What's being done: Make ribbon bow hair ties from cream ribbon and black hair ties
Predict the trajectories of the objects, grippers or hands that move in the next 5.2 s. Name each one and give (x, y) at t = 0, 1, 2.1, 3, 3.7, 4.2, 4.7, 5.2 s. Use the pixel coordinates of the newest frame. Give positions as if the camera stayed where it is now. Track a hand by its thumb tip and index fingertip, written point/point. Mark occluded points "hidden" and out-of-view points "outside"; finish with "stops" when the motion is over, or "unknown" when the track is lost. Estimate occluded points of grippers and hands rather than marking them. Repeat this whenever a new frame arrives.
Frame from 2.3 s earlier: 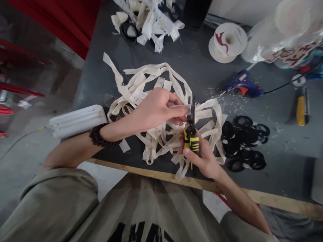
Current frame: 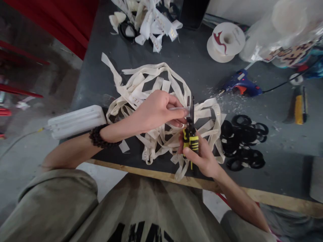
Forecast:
cut strip of cream ribbon: (180, 109) (180, 110) (180, 111) (179, 109) (178, 120) stops
left hand: (194, 113)/(186, 119) (194, 114)/(187, 120) (192, 115)/(186, 122) (193, 114)/(186, 120) (190, 114)/(186, 121) stops

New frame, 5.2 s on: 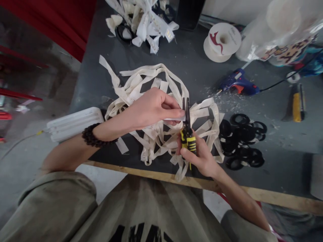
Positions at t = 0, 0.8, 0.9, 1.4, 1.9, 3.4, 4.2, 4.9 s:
right hand: (179, 149)/(178, 140) (179, 149)/(179, 141) (179, 149)/(179, 141) (180, 149)/(179, 140) (180, 151)/(179, 141) (179, 153)/(178, 141) (177, 151)/(179, 142) (186, 147)/(181, 139)

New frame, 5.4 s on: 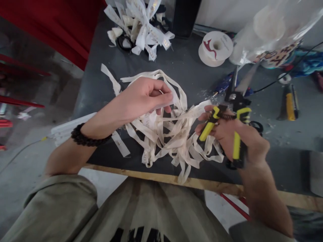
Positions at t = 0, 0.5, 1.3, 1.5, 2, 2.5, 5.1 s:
yellow and black snips: (232, 111) (173, 67) stops
cut strip of cream ribbon: (157, 112) (157, 118) (145, 109) (147, 112) (152, 114) (176, 130) (173, 130)
left hand: (177, 96)/(172, 104) (175, 107)/(170, 115) (161, 69)/(157, 85) (166, 75)/(162, 92) (170, 85)/(163, 98) (197, 125)/(188, 124) (171, 126)/(177, 129)
right hand: (232, 119)/(208, 110) (170, 85)/(175, 63) (175, 110)/(170, 113) (180, 109)/(172, 113) (180, 107)/(174, 111) (219, 208)/(228, 214) (176, 127)/(179, 106)

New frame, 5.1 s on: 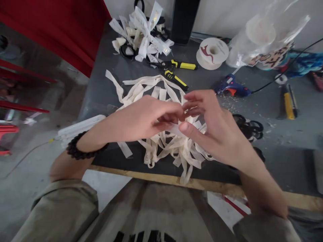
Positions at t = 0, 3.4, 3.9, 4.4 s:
cut strip of cream ribbon: (175, 129) (169, 119) (166, 118) (170, 117)
right hand: (177, 124)/(179, 106) (210, 120)/(192, 124) (210, 123)/(191, 127) (204, 123)/(186, 130)

